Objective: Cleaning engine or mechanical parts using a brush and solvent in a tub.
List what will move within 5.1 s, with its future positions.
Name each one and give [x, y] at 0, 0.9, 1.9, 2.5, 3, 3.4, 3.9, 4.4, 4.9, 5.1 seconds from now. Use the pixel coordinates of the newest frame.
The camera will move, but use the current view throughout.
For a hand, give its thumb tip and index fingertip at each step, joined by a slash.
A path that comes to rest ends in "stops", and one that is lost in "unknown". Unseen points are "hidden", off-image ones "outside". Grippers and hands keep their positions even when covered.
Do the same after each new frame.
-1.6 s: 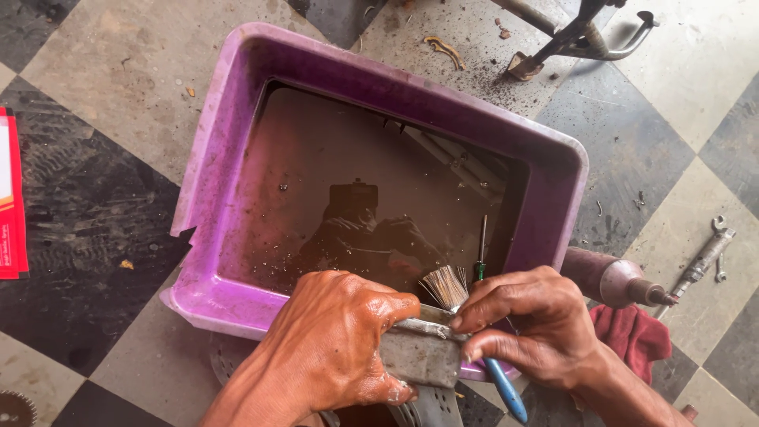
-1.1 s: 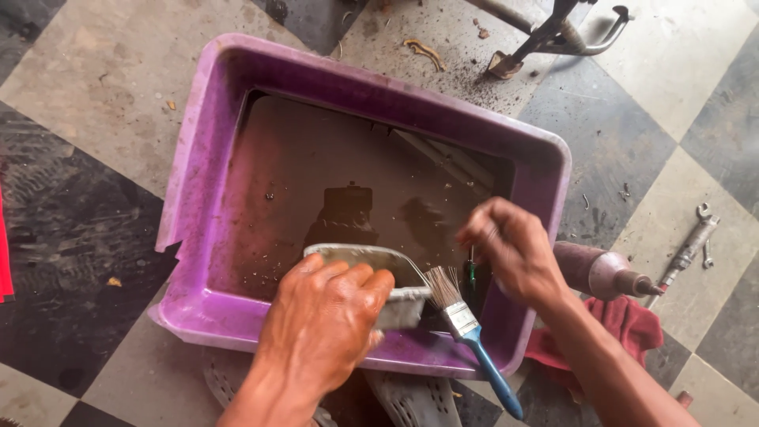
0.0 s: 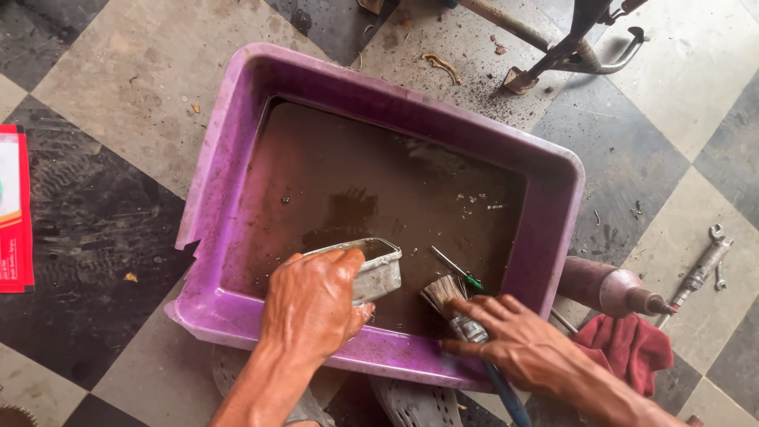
grey metal engine cover: [362, 268] [366, 264] [378, 256] [387, 252] [383, 261] [377, 260] [374, 258] [380, 258] stops
blue-handled paintbrush: [474, 334] [505, 314] [486, 283] [462, 296] [429, 261] [410, 275] [395, 276] [404, 299] [411, 281] [402, 315]
left hand: [370, 309]/[358, 263] [372, 296]/[362, 280] [384, 277]/[379, 279] [401, 313]/[397, 254] [370, 305]/[401, 209] [366, 303]/[396, 209] [366, 296]/[395, 206] [369, 301]/[403, 205] [372, 304]/[411, 198] [371, 304]/[412, 203]
right hand: [481, 347]/[450, 340] [455, 282]/[460, 257] [465, 259]/[478, 242] [450, 288]/[452, 268] [403, 251]/[403, 228] [406, 255]/[393, 227] [418, 263]/[397, 232] [414, 289]/[397, 275] [431, 263]/[415, 243] [411, 278]/[393, 277]

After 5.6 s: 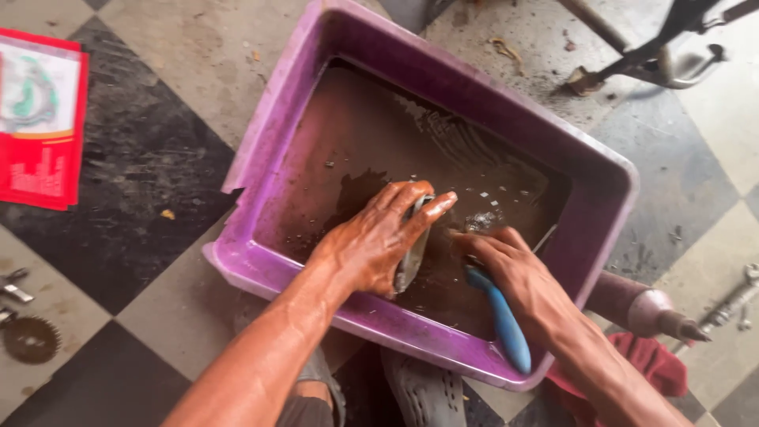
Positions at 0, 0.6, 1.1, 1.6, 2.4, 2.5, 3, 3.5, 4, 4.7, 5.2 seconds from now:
blue-handled paintbrush: [477, 275] [420, 283] [416, 279] [413, 280] [406, 278] [405, 278] [404, 275] [418, 277] [416, 272] [423, 276] [440, 261]
left hand: [386, 286]/[452, 195] [392, 286]/[453, 194] [393, 284]/[455, 195] [393, 283]/[457, 194] [398, 283]/[461, 192] [397, 281]/[461, 193] [399, 279]/[463, 192] [398, 279]/[465, 192] [397, 276]/[464, 192] [396, 276]/[463, 192] [397, 280]/[446, 180]
right hand: [476, 267]/[456, 240] [425, 295]/[414, 260] [422, 291]/[416, 253] [418, 287]/[418, 256] [427, 275]/[422, 246] [423, 280]/[422, 243] [411, 289]/[418, 247] [428, 276]/[422, 249] [423, 277]/[416, 246] [432, 278]/[424, 268] [514, 267]/[538, 234]

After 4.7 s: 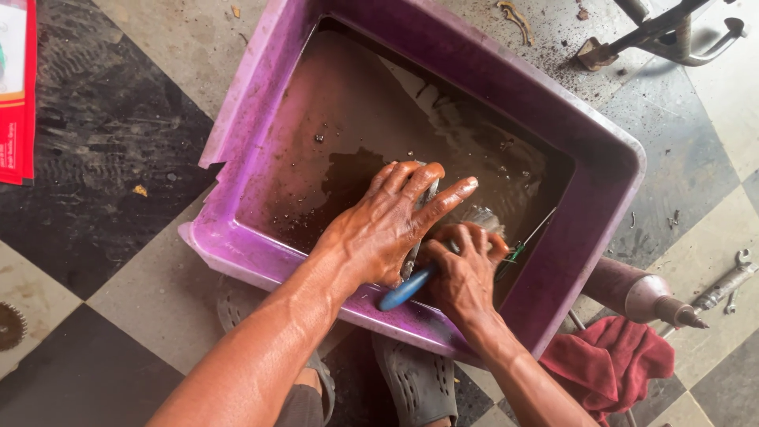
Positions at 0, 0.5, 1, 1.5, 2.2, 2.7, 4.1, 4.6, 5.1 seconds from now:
blue-handled paintbrush: [427, 270] [449, 257] stops
green-handled screwdriver: [523, 244] [545, 231] [475, 251] [477, 254] [469, 256] [467, 266] stops
left hand: [394, 264]/[473, 178] [395, 269]/[455, 164] [382, 267]/[446, 163] [381, 267]/[444, 166] [387, 257]/[450, 162] [383, 255]/[452, 165] [389, 254]/[464, 175] [390, 255]/[459, 179] [391, 255]/[460, 186]
right hand: [431, 265]/[423, 255] [517, 256]/[543, 222] [477, 257]/[460, 226] [454, 256]/[430, 241] [444, 258]/[426, 250] [449, 262]/[428, 251] [449, 259]/[431, 248] stops

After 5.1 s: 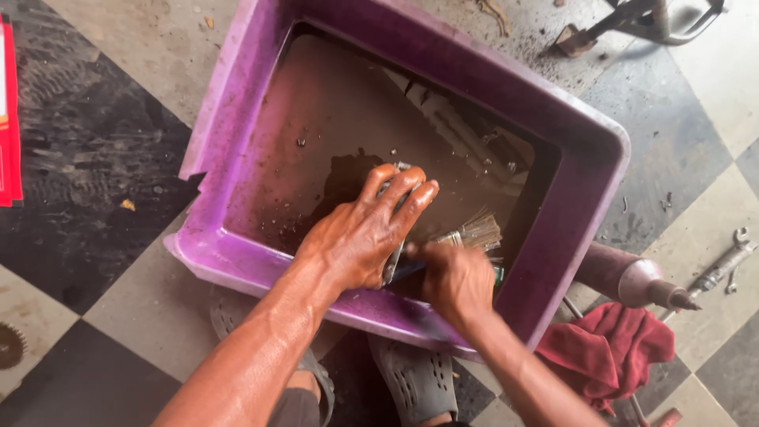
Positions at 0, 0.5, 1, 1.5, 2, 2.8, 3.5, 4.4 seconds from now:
grey metal engine cover: [394, 229] [394, 203] [397, 196] [399, 198] [399, 201] [392, 249] [377, 212] [377, 208]
green-handled screwdriver: [451, 260] [452, 263] [438, 281] [441, 271] [458, 259] [438, 228] [414, 237] [412, 223]
left hand: [371, 258]/[430, 184] [385, 232]/[415, 218] [402, 233]/[432, 222] [398, 235]/[427, 221] [396, 234]/[425, 223] [355, 283]/[375, 204] [344, 232]/[372, 215] [343, 238]/[378, 213]
right hand: [434, 256]/[418, 249] [440, 259]/[424, 249] [423, 273]/[405, 263] [427, 270]/[413, 265] [438, 257]/[424, 249] [446, 233]/[427, 215] [427, 248]/[407, 234] [431, 240]/[411, 224]

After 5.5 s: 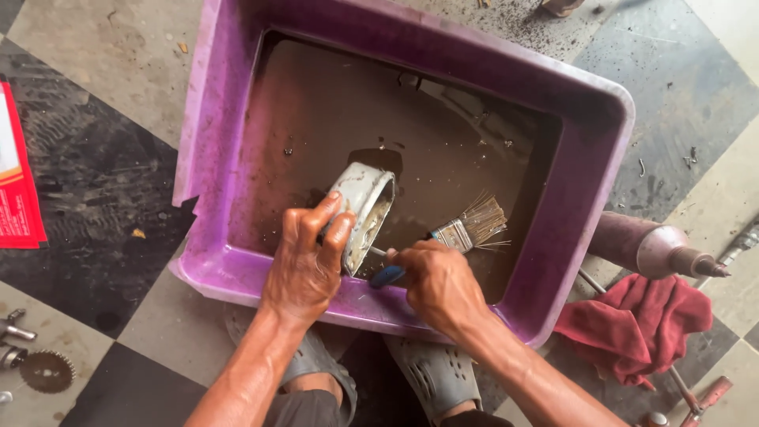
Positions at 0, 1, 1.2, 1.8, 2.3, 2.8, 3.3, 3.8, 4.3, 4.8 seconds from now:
grey metal engine cover: [362, 216] [360, 216] [340, 205] [338, 205] [335, 203] [364, 229] [366, 225] [367, 227] stops
green-handled screwdriver: [397, 259] [400, 266] [399, 261] [397, 256] [378, 272] [406, 251] [396, 244] [412, 233] [403, 244] [414, 243]
left hand: [333, 240]/[352, 219] [346, 255]/[329, 200] [362, 252]/[296, 187] [362, 250]/[291, 184] [363, 246]/[287, 185] [380, 250]/[331, 240] [379, 242]/[333, 239] [390, 245]/[344, 240] [390, 242]/[341, 242] [400, 240]/[347, 239]
right hand: [401, 289]/[381, 278] [409, 271]/[394, 264] [405, 268]/[395, 264] [403, 266]/[389, 257] [382, 274]/[375, 274] [411, 266]/[396, 246] [401, 261]/[388, 246] [410, 241]/[402, 235] [403, 257]/[396, 246] [415, 247]/[411, 250]

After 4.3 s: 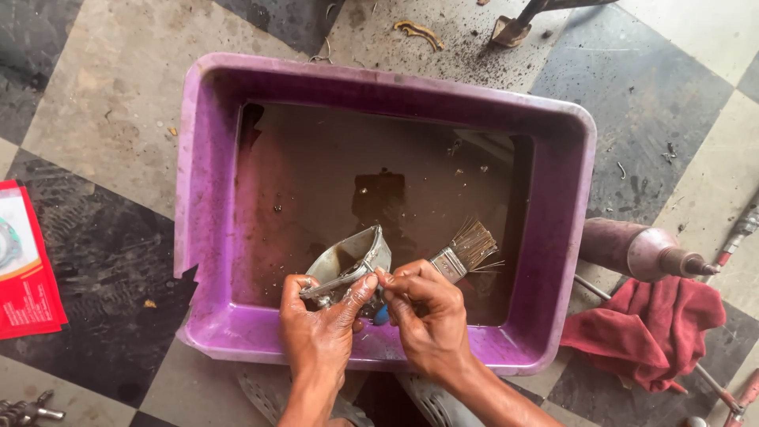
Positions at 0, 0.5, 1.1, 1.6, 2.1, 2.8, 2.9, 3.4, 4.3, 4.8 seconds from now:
grey metal engine cover: [349, 267] [352, 266] [347, 261] [351, 265] [355, 265] [363, 254] [357, 261] [362, 260] stops
green-handled screwdriver: [384, 280] [397, 276] [389, 268] [396, 272] [403, 267] [409, 263] [410, 265] [407, 269] [414, 265] [418, 269]
left hand: [370, 281]/[327, 286] [378, 278]/[332, 283] [376, 277]/[329, 281] [375, 273]/[329, 280] [393, 273]/[345, 281] [395, 273]/[341, 275] [394, 273]/[342, 276] [394, 270]/[343, 276] stops
right hand: [386, 292]/[377, 283] [399, 280]/[396, 283] [390, 274]/[387, 277] [388, 289]/[382, 273] [402, 274]/[398, 272] [410, 278]/[405, 274] [411, 279]/[405, 270] [407, 280]/[402, 280] [409, 279]/[405, 275] [416, 276]/[412, 274]

